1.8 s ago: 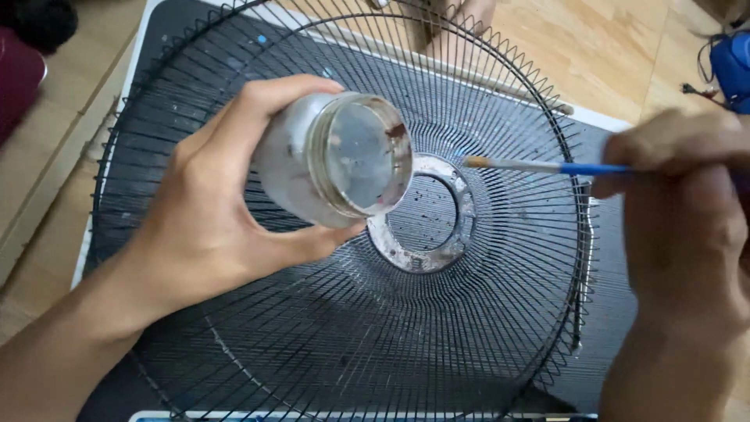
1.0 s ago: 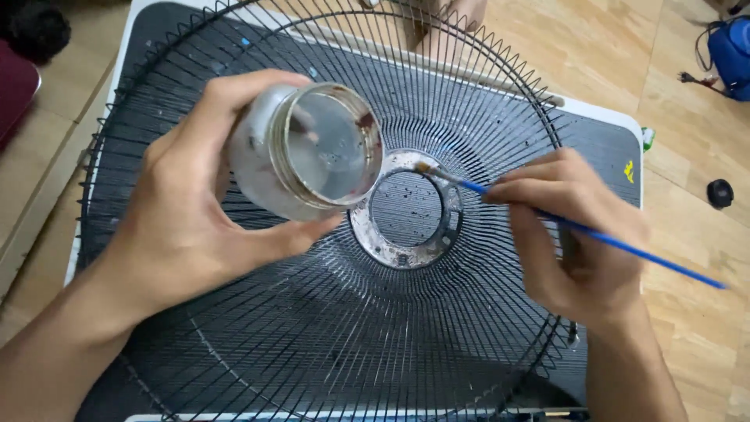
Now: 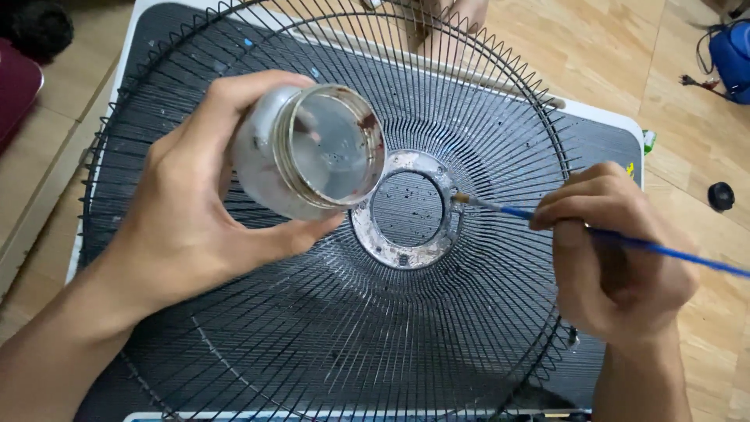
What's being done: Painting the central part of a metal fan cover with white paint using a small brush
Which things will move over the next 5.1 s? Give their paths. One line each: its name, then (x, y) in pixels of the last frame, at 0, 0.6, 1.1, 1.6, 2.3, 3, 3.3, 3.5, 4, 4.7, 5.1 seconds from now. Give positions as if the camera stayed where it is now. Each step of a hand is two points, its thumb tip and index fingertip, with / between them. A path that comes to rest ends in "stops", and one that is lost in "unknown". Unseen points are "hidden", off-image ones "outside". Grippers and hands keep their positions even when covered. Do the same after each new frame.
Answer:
small blue paintbrush: (609, 237) (573, 191) (589, 197) (554, 298) (524, 312) (573, 318) (587, 307) (551, 231) (584, 204) (558, 284) (541, 268)
left hand: (338, 234)/(302, 92) (331, 240)/(312, 98) (335, 234)/(301, 98) (344, 230)/(307, 97) stops
right hand: (558, 230)/(541, 225) (525, 184)/(524, 170) (595, 210)/(589, 177) (508, 293)/(496, 286) (479, 297)/(465, 290) (524, 322)/(517, 303) (558, 307)/(558, 293) (553, 275)/(522, 259) (622, 218)/(611, 197) (524, 284)/(516, 272) (479, 263)/(470, 246)

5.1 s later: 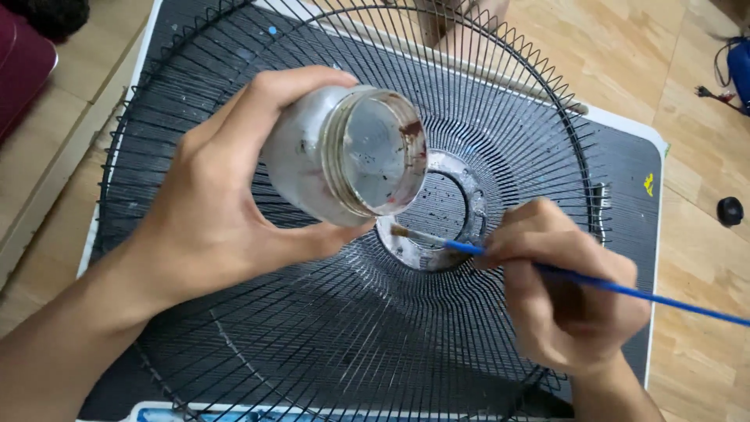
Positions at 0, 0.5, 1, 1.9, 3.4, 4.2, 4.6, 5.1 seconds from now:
small blue paintbrush: (574, 277) (568, 238) (549, 273) (579, 204) (542, 182) (636, 288) (631, 281) (630, 309)
right hand: (505, 268)/(499, 249) (499, 231)/(491, 214) (491, 255)/(480, 235) (516, 202)/(514, 185) (446, 183)/(436, 158) (590, 269)/(583, 255) (591, 262)/(590, 254) (579, 280)/(578, 271)

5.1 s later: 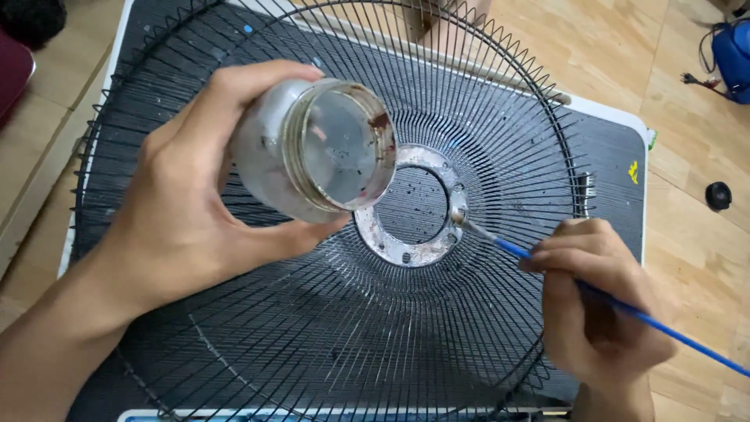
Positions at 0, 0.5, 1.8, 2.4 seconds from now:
small blue paintbrush: (604, 297) (593, 317) (604, 301) (584, 321)
right hand: (556, 270)/(553, 261) (539, 308)/(529, 297) (559, 298)/(552, 286) (541, 313)/(532, 296)

